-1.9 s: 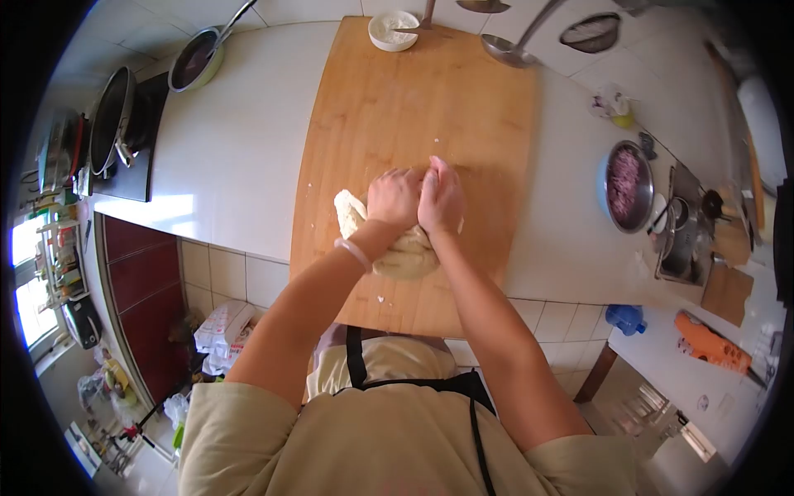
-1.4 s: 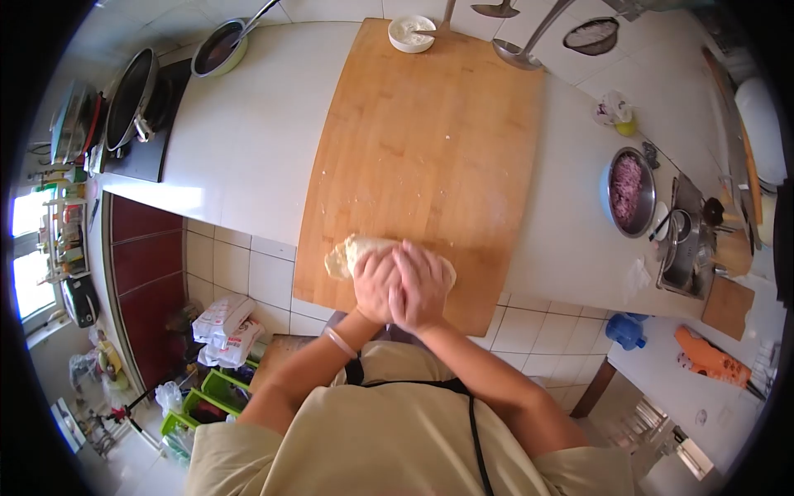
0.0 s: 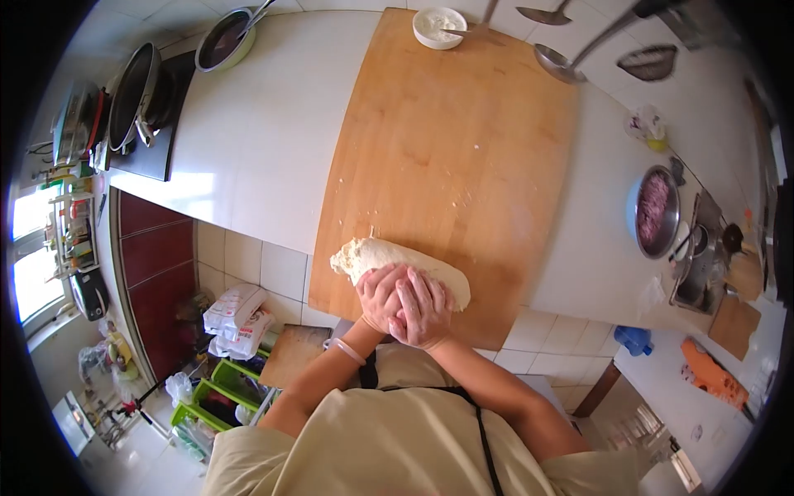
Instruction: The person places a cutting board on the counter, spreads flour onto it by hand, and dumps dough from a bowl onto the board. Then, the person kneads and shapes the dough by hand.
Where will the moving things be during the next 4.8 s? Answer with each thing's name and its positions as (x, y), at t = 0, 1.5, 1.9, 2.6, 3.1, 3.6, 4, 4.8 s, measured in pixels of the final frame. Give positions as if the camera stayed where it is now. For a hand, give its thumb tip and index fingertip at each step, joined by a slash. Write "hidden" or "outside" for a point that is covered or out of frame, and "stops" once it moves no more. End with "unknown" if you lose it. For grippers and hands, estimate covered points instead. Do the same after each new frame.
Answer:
lump of pale dough: (401, 273) (453, 184) (523, 229) (484, 254) (421, 278) (422, 254) stops
left hand: (412, 299)/(409, 272) (419, 247)/(416, 198) (469, 201)/(493, 164) (445, 288)/(437, 237) (456, 246)/(438, 206) (456, 231)/(445, 193) (454, 206)/(437, 170) (455, 256)/(450, 232)
right hand: (393, 314)/(404, 277) (470, 199)/(464, 156) (540, 248)/(544, 220) (492, 273)/(505, 238) (456, 264)/(470, 247) (458, 227)/(470, 209) (475, 200)/(461, 203) (448, 254)/(454, 227)

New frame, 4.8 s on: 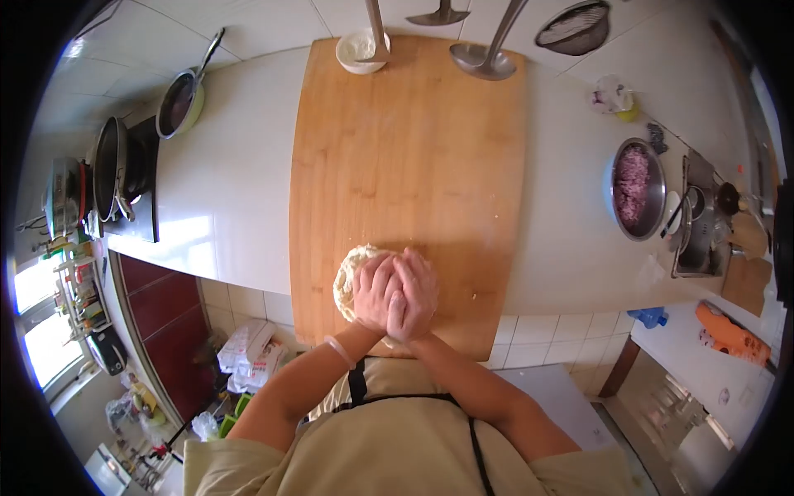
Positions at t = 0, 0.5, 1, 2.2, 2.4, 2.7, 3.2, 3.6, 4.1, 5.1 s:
lump of pale dough: (376, 289) (384, 283) (379, 312) (378, 317) (382, 317) (381, 270) (385, 255) (366, 318) (355, 258) (359, 307)
left hand: (410, 283)/(402, 260) (419, 232)/(409, 215) (402, 318)/(394, 296) (404, 290)/(394, 273) (405, 330)/(398, 305) (406, 281)/(402, 259) (407, 209)/(401, 205) (362, 309)/(359, 285) (354, 264)/(351, 234) (358, 318)/(354, 289)
right hand: (397, 286)/(401, 257) (421, 213)/(438, 201) (387, 314)/(391, 289) (395, 271)/(398, 257) (386, 335)/(390, 306) (395, 288)/(395, 253) (395, 213)/(408, 186) (364, 321)/(369, 298) (366, 270)/(363, 243) (362, 322)/(363, 296)

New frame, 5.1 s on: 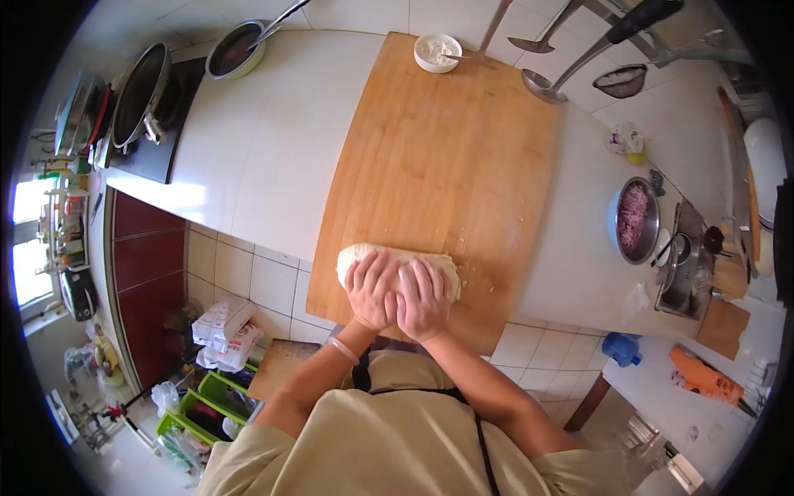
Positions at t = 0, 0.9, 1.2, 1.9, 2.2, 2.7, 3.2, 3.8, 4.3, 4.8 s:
lump of pale dough: (398, 273) (403, 212) (402, 210) (470, 182) (510, 236) (495, 226) (409, 274) (417, 253) (410, 263) (408, 291)
left hand: (396, 284)/(395, 256) (365, 169)/(368, 148) (366, 288)/(342, 253) (469, 300)/(485, 266) (434, 340)/(462, 319) (417, 202)/(419, 165) (433, 237)/(429, 207) (428, 222)/(419, 188) (428, 193)/(416, 175) (434, 303)/(434, 278)
right hand: (400, 288)/(406, 262) (414, 187)/(421, 165) (404, 245)/(383, 198) (481, 185)/(489, 157) (524, 234)/(530, 218) (509, 221)/(514, 209) (425, 265)/(439, 250) (427, 219)/(447, 203) (458, 210)/(440, 213) (431, 294)/(431, 272)

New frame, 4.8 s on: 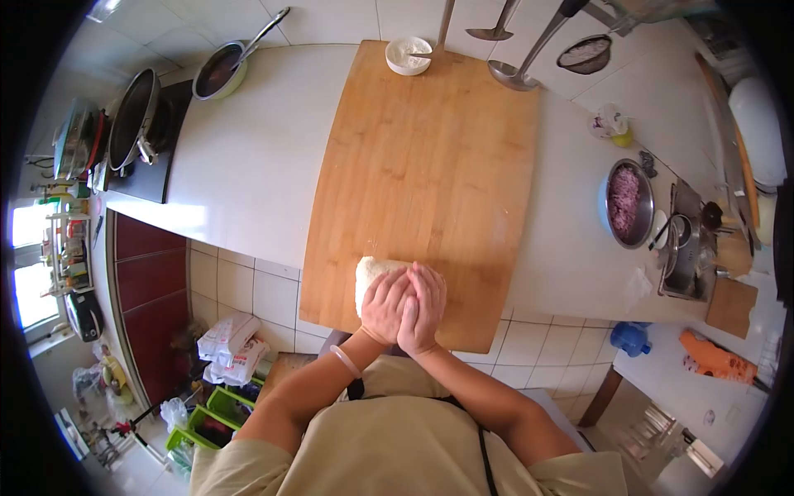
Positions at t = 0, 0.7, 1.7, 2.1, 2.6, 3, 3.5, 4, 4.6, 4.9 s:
lump of pale dough: (390, 289) (403, 245) (396, 230) (402, 224) (394, 274) (393, 227) (401, 220) (382, 277) (383, 226) (373, 225)
left hand: (417, 300)/(416, 275) (424, 206)/(424, 197) (418, 232)/(413, 210) (432, 185)/(426, 176) (395, 277)/(390, 257) (398, 232)/(392, 211) (408, 179)/(401, 179) (378, 286)/(379, 263) (395, 187)/(388, 165) (322, 196)/(327, 172)
right hand: (412, 290)/(412, 269) (435, 188)/(438, 183) (410, 233)/(410, 206) (438, 169)/(440, 154) (393, 282)/(399, 256) (398, 238)/(403, 214) (419, 179)/(418, 188) (386, 284)/(391, 263) (408, 194)/(411, 184) (398, 196)/(404, 179)

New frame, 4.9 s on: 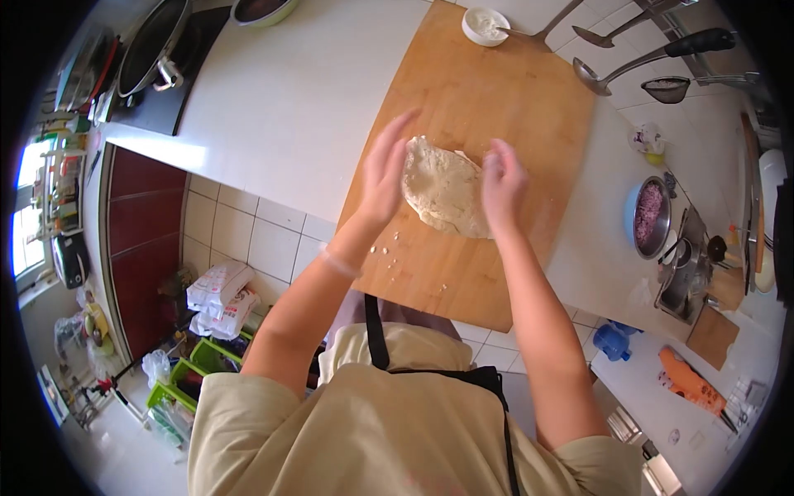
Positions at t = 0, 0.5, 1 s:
lump of pale dough: (445, 188) (442, 163) (492, 165)
left hand: (403, 146)/(407, 122) (463, 246)/(443, 203) (441, 236)/(465, 213)
right hand: (473, 163)/(480, 148) (449, 193)/(456, 141) (499, 166)/(509, 140)

